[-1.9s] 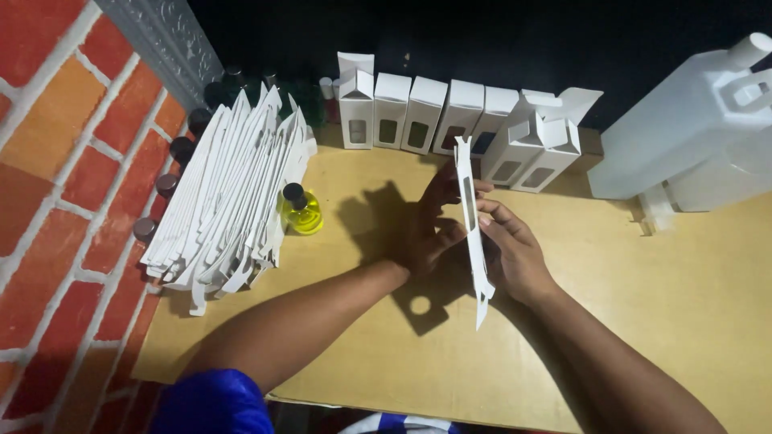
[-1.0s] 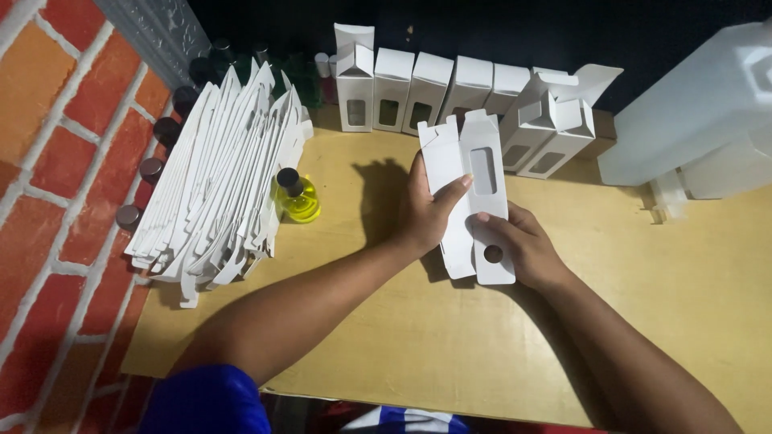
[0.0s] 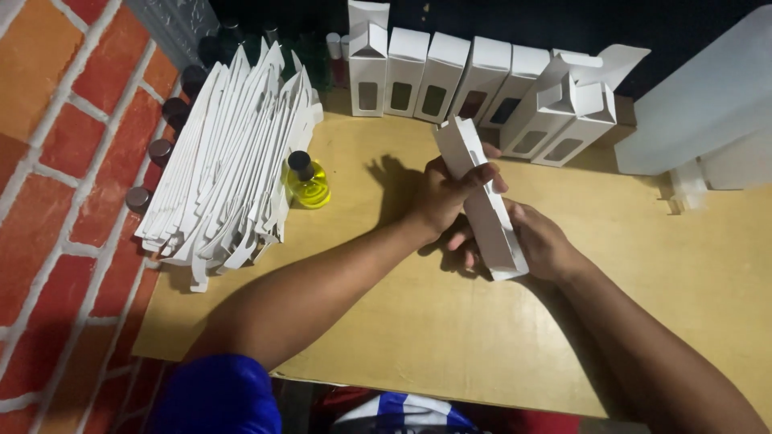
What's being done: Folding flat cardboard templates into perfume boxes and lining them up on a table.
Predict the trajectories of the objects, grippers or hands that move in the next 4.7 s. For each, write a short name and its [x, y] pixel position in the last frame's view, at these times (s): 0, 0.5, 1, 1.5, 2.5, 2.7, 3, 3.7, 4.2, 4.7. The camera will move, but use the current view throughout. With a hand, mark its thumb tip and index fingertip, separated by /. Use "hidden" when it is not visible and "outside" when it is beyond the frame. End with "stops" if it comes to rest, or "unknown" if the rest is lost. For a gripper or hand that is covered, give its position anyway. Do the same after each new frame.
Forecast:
white cardboard perfume box template: [481, 199] [481, 197] [456, 174] [453, 182] [460, 183] [463, 187] [480, 183] [477, 169] [488, 150] [507, 155]
left hand: [494, 166]/[497, 153] [496, 159]/[498, 153] [449, 120]/[462, 130] [441, 133]/[454, 122] [462, 146]/[487, 132] [467, 150]/[494, 135] [461, 164]/[489, 186] [478, 153]/[512, 181] [485, 153]/[486, 191] [500, 211]/[524, 185]
right hand: [510, 210]/[460, 216] [479, 222]/[458, 222] [514, 222]/[460, 204] [488, 253]/[449, 228] [474, 225]/[471, 233] [471, 219]/[468, 231] [493, 205]/[475, 215] [475, 236]/[473, 220] [474, 216]/[489, 214] [488, 207]/[483, 221]

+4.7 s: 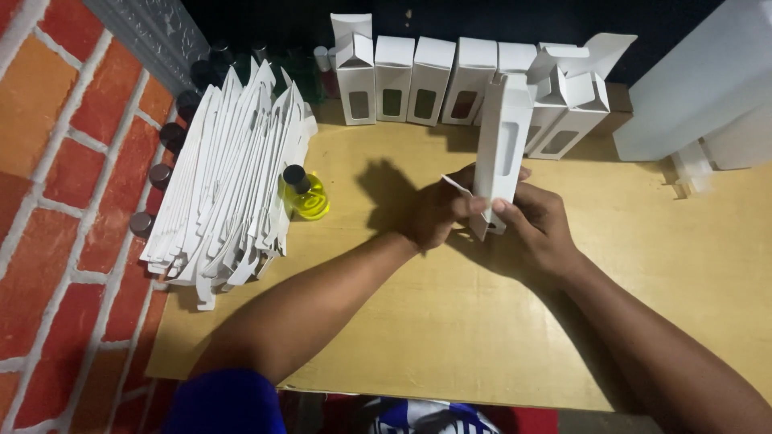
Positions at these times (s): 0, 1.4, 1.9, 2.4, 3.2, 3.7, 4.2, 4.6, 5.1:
white cardboard perfume box template: [499, 151] [516, 171] [516, 173] [511, 160] [535, 152] [529, 184] [516, 157] [523, 190] [521, 199]
left hand: [495, 208]/[519, 180] [475, 149]/[482, 203] [490, 198]/[496, 165] [475, 177]/[489, 159] [497, 198]/[493, 134] [520, 231]/[503, 160] [504, 206]/[488, 149] [511, 228]/[504, 148] [503, 229]/[520, 193]
right hand: [485, 204]/[482, 219] [508, 218]/[492, 183] [491, 211]/[515, 184] [501, 195]/[517, 186] [510, 207]/[520, 190] [544, 220]/[559, 162] [518, 218]/[556, 163] [524, 221]/[592, 163] [511, 229]/[570, 185]

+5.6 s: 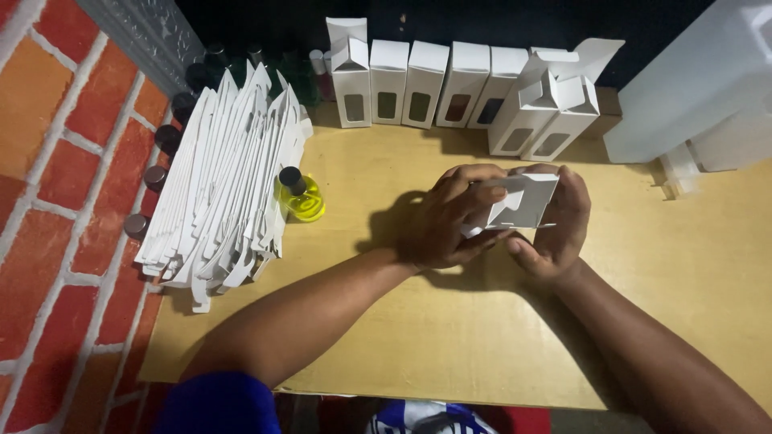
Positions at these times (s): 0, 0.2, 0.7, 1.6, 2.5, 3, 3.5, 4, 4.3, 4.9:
white cardboard perfume box template: [514, 203] [512, 211] [511, 214] [505, 212] [498, 208] [502, 208] [501, 206] [504, 198] [500, 204] [481, 177]
left hand: [505, 235]/[509, 191] [505, 242]/[508, 196] [506, 244]/[507, 193] [515, 244]/[507, 180] [509, 235]/[507, 186] [511, 236]/[510, 194] [513, 233]/[508, 194] [511, 226]/[502, 168] [511, 235]/[501, 173] [495, 203]/[467, 151]
right hand: [512, 241]/[568, 174] [510, 247]/[562, 184] [505, 250]/[560, 192] [514, 247]/[524, 177] [509, 231]/[516, 192] [514, 229]/[534, 179] [517, 234]/[522, 191] [521, 228]/[536, 166] [520, 243]/[518, 186] [512, 183]/[530, 160]

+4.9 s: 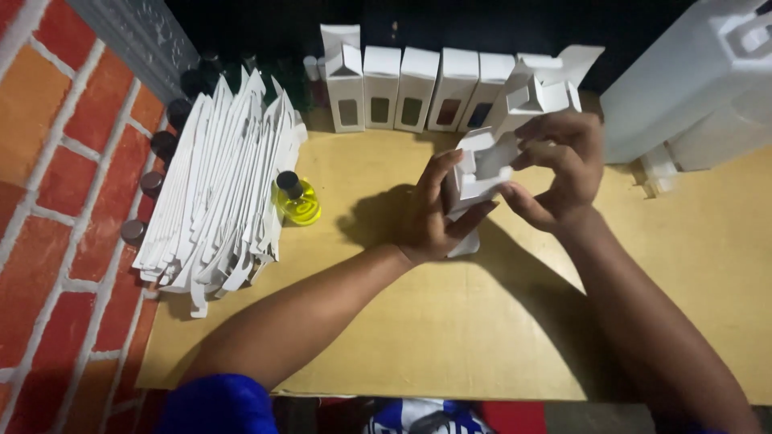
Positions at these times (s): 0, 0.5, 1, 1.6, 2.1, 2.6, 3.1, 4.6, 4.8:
white cardboard perfume box template: [475, 178] [469, 178] [473, 192] [475, 193] [483, 196] [485, 196] [489, 188] stops
left hand: [489, 204]/[462, 153] [489, 199]/[459, 147] [490, 210]/[468, 155] [498, 205]/[465, 167] [501, 221]/[471, 174] [503, 221]/[464, 176] [499, 213]/[468, 169] [496, 210]/[475, 178] [498, 210]/[478, 180]
right hand: [504, 184]/[522, 161] [497, 178]/[495, 161] [481, 207]/[481, 180] [492, 205]/[507, 189] [500, 224]/[497, 192] [513, 204]/[515, 183] [505, 194]/[528, 157] [500, 217]/[519, 175] [496, 210]/[504, 178]

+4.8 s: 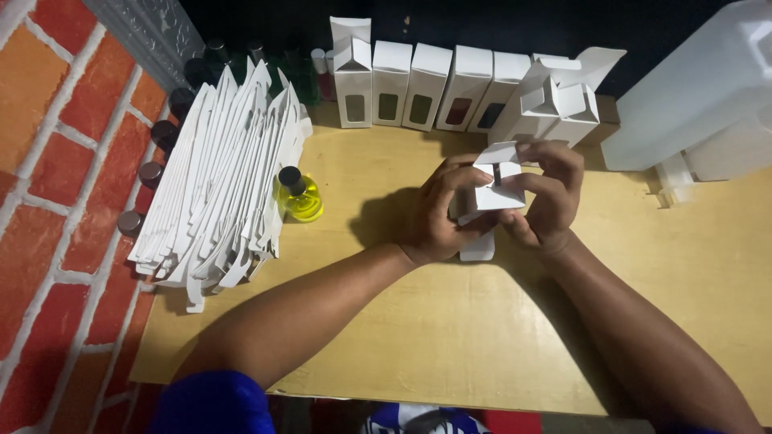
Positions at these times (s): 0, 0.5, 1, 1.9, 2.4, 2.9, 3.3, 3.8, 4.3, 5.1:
white cardboard perfume box template: [492, 189] [491, 187] [487, 184] [479, 169] [476, 165] [501, 191] [493, 181] [493, 191] [484, 176] [487, 185]
left hand: [506, 215]/[486, 183] [503, 212]/[486, 181] [499, 214]/[484, 171] [490, 193]/[471, 155] [495, 194]/[463, 146] [501, 219]/[492, 147] [505, 218]/[470, 165] [507, 226]/[472, 171] [497, 200]/[466, 159] [494, 205]/[485, 191]
right hand: [504, 215]/[513, 182] [500, 212]/[504, 184] [484, 215]/[509, 182] [481, 187]/[493, 167] [474, 204]/[505, 162] [522, 216]/[528, 187] [523, 200]/[523, 182] [534, 200]/[526, 188] [501, 206]/[514, 175] [495, 209]/[503, 195]

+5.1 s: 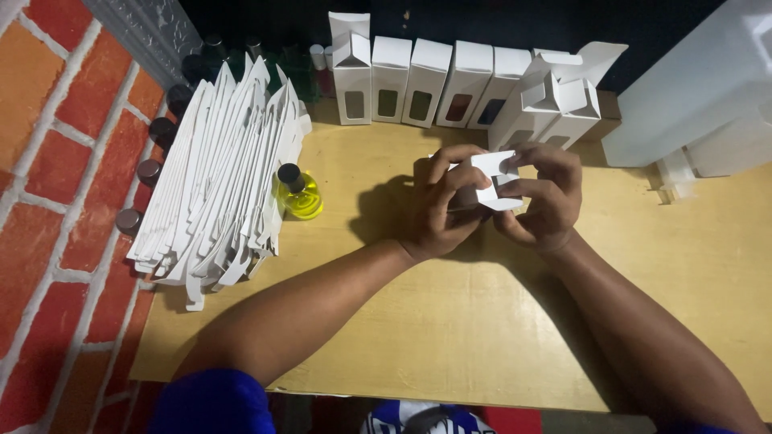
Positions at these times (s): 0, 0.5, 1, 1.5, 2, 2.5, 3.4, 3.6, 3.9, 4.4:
left hand: [495, 202]/[485, 187] [500, 203]/[480, 155] [506, 209]/[481, 156] [508, 208]/[488, 158] [506, 213]/[487, 157] [505, 205]/[485, 155] [503, 195]/[478, 133] [496, 197]/[474, 139] [495, 196]/[478, 141] [472, 205]/[485, 151]
right hand: [496, 205]/[504, 191] [517, 211]/[516, 187] [514, 205]/[505, 177] [521, 195]/[510, 183] [505, 208]/[506, 186] [501, 205]/[513, 186] [491, 190]/[509, 170] [489, 189]/[503, 171] [493, 191]/[505, 169] [496, 200]/[510, 168]

